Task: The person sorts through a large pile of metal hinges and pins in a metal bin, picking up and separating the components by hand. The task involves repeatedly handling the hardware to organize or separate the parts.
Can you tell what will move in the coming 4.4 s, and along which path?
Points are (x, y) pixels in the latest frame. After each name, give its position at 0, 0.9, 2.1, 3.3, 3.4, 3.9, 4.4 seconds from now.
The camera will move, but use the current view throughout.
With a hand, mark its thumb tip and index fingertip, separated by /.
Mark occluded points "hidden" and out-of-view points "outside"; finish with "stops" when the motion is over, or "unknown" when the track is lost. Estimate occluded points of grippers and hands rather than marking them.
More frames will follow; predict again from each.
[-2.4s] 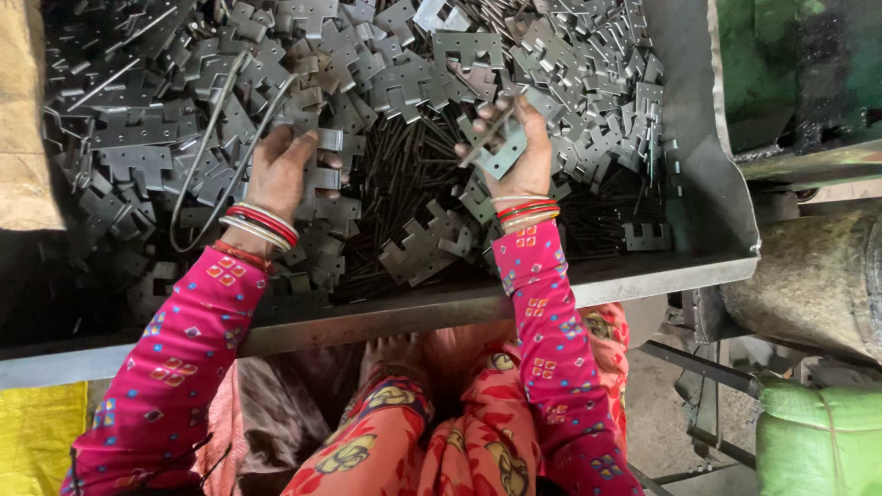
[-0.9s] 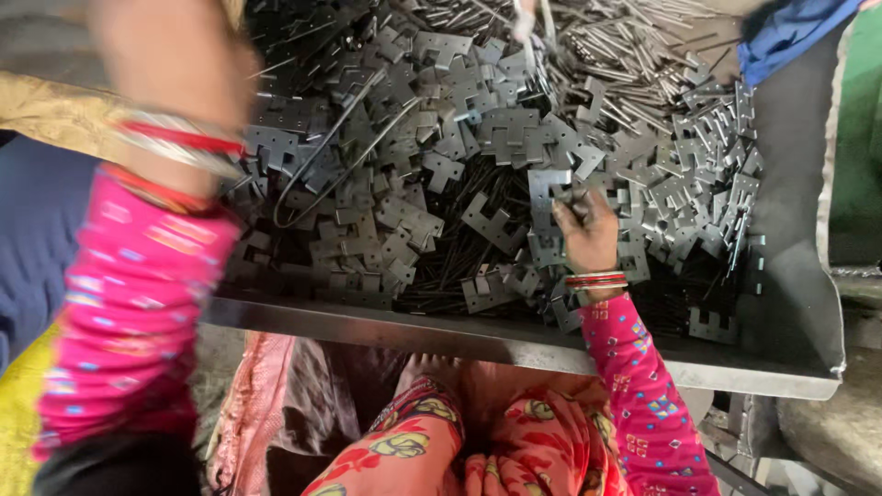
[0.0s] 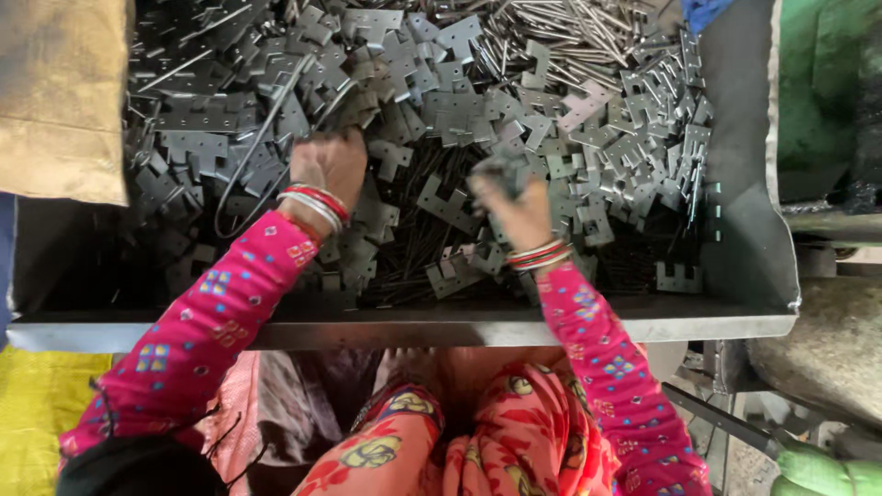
steel hinge leaf: hidden hidden (242, 55) (376, 145) (367, 150) (340, 132) hidden
steel hinge leaf: hidden hidden hidden (407, 212) (396, 227) (513, 191) (517, 155)
left hand: (347, 156)/(346, 153) (317, 136)/(308, 96) (199, 131)/(198, 100) (362, 148)/(366, 140) (356, 160)/(356, 130) (336, 116)/(346, 107) (154, 105)/(128, 74)
right hand: (477, 184)/(478, 176) (450, 219)/(454, 209) (463, 159)/(473, 156) (419, 225)/(414, 208) (419, 228)/(406, 218) (520, 155)/(512, 147) (506, 177)/(535, 169)

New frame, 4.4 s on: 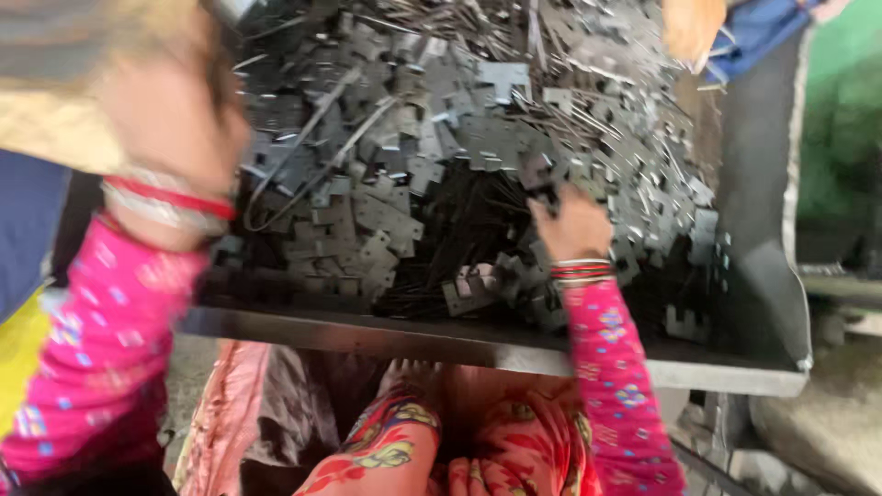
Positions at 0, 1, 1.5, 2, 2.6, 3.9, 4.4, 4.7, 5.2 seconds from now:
steel hinge leaf: (543, 182) (632, 216) (623, 221) hidden hidden hidden hidden hidden hidden
steel hinge leaf: hidden hidden hidden hidden hidden (595, 176) (653, 196) (667, 221) hidden
left hand: (210, 97)/(192, 66) (479, 168)/(491, 142) (485, 148)/(488, 142) (488, 165)/(507, 129) (391, 117)/(396, 96) (81, 31)/outside (528, 209)/(551, 175) (540, 211)/(558, 187) (510, 258)/(533, 235)
right hand: (530, 203)/(559, 197) (658, 210)/(640, 212) (620, 210)/(601, 193) (504, 218)/(505, 206) (615, 180)/(608, 176) (575, 179)/(587, 177) (706, 205)/(698, 205) (716, 212)/(670, 192) (575, 177)/(579, 175)

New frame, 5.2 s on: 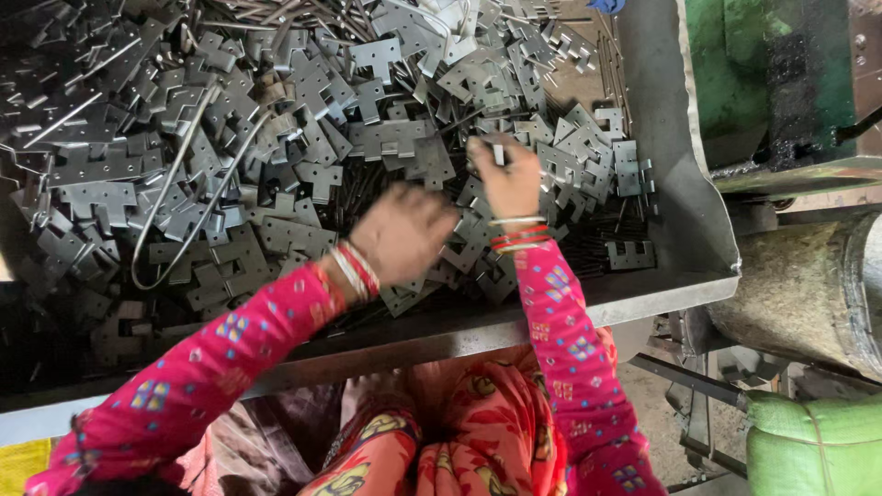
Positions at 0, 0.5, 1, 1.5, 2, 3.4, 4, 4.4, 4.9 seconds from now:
steel hinge leaf: hidden hidden (371, 104) (363, 115) (372, 140) (360, 113) (339, 94) hidden hidden
steel hinge leaf: hidden hidden hidden (438, 164) (446, 180) (511, 163) hidden hidden hidden
left hand: (432, 243)/(447, 215) (391, 165)/(391, 123) (369, 112)/(353, 108) (366, 126)/(344, 93) (369, 138)/(356, 129) (348, 109)/(350, 88) (317, 111)/(330, 85) outside (334, 123)/(327, 98)
right hand: (475, 144)/(479, 140) (440, 178)/(434, 148) (448, 176)/(444, 147) (453, 185)/(449, 150) (467, 191)/(453, 173) (511, 126)/(499, 115) (447, 135)/(457, 132) (416, 165)/(461, 148) (421, 169)/(457, 145)

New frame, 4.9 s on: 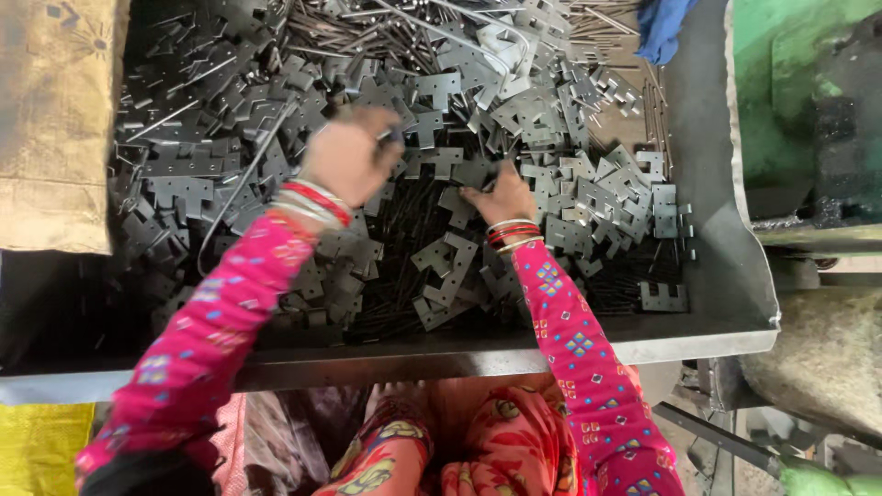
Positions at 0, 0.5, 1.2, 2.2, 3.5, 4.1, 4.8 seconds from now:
left hand: (395, 145)/(391, 123) (436, 193)/(452, 154) (446, 206)/(442, 159) (448, 210)/(429, 164) (448, 210)/(428, 168) (439, 201)/(428, 163) (430, 195)/(419, 145)
right hand: (463, 193)/(500, 174) (471, 186)/(488, 182) (463, 186)/(474, 173) (460, 186)/(467, 167) (461, 185)/(468, 166) (468, 177)/(470, 165) (455, 193)/(453, 182)

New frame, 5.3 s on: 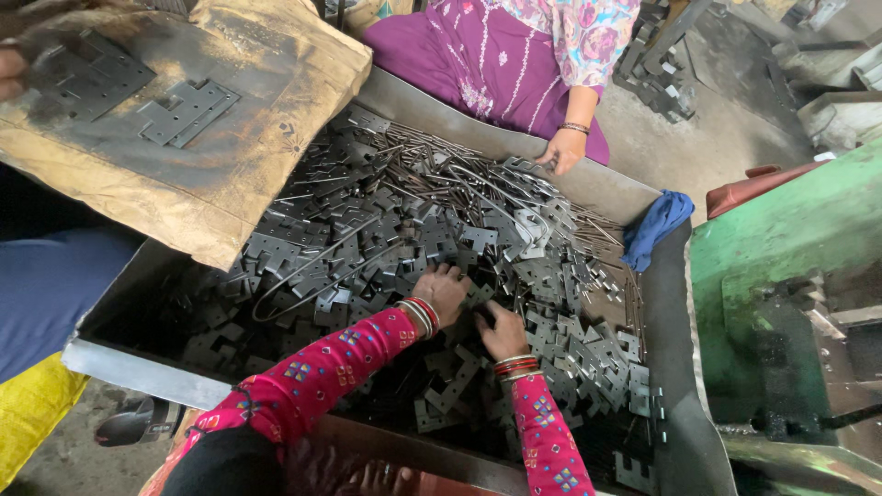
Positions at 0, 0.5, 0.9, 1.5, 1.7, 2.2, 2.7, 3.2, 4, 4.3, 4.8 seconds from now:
steel hinge leaf: (477, 296) (476, 298) (478, 298) (475, 297) (477, 298) (476, 300) (475, 299) (475, 302) (427, 236) (441, 261) (443, 274)
left hand: (455, 311)/(461, 285) (455, 310)/(463, 283) (455, 312)/(464, 283) (453, 315)/(462, 284) (453, 316)/(463, 286) (456, 314)/(465, 282) (458, 311)/(465, 280) (456, 317)/(466, 280) (429, 224)/(430, 220) (446, 242)/(447, 235) (455, 270)/(450, 259)
right hand: (477, 315)/(482, 308) (475, 316)/(483, 310) (475, 319)/(483, 310) (474, 321)/(485, 308) (475, 323)/(486, 309) (474, 323)/(486, 308) (472, 325)/(486, 308) (472, 317)/(494, 298) (477, 326)/(476, 312) (531, 360)/(537, 346) (569, 367)/(554, 352)

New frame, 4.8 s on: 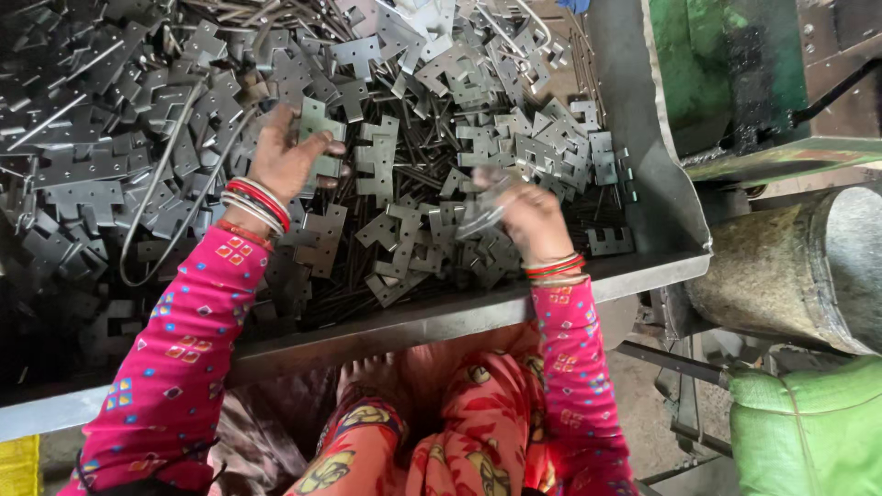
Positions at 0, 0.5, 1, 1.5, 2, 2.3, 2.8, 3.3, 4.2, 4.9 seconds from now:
steel hinge leaf: (318, 142) (324, 147) (336, 124) (97, 35) hidden hidden hidden hidden hidden hidden
steel hinge leaf: (489, 204) (424, 162) (506, 167) hidden hidden hidden hidden hidden hidden hidden
steel hinge leaf: hidden hidden hidden (410, 234) (411, 238) (448, 220) hidden hidden hidden hidden
steel hinge leaf: hidden hidden hidden hidden hidden hidden (336, 132) (360, 126) hidden hidden
steel hinge leaf: hidden hidden hidden hidden hidden hidden (415, 163) (479, 174) hidden hidden
left hand: (330, 131)/(319, 118) (328, 145)/(321, 122) (342, 120)/(336, 103) (157, 156)/(124, 91) unknown
right hand: (501, 204)/(484, 188) (426, 179)/(436, 168) (508, 141)/(500, 131) (436, 164)/(434, 146) (417, 234)/(429, 215) (477, 198)/(473, 181) (421, 173)/(436, 164) (466, 155)/(448, 151) (448, 193)/(453, 185) (406, 214)/(397, 205)

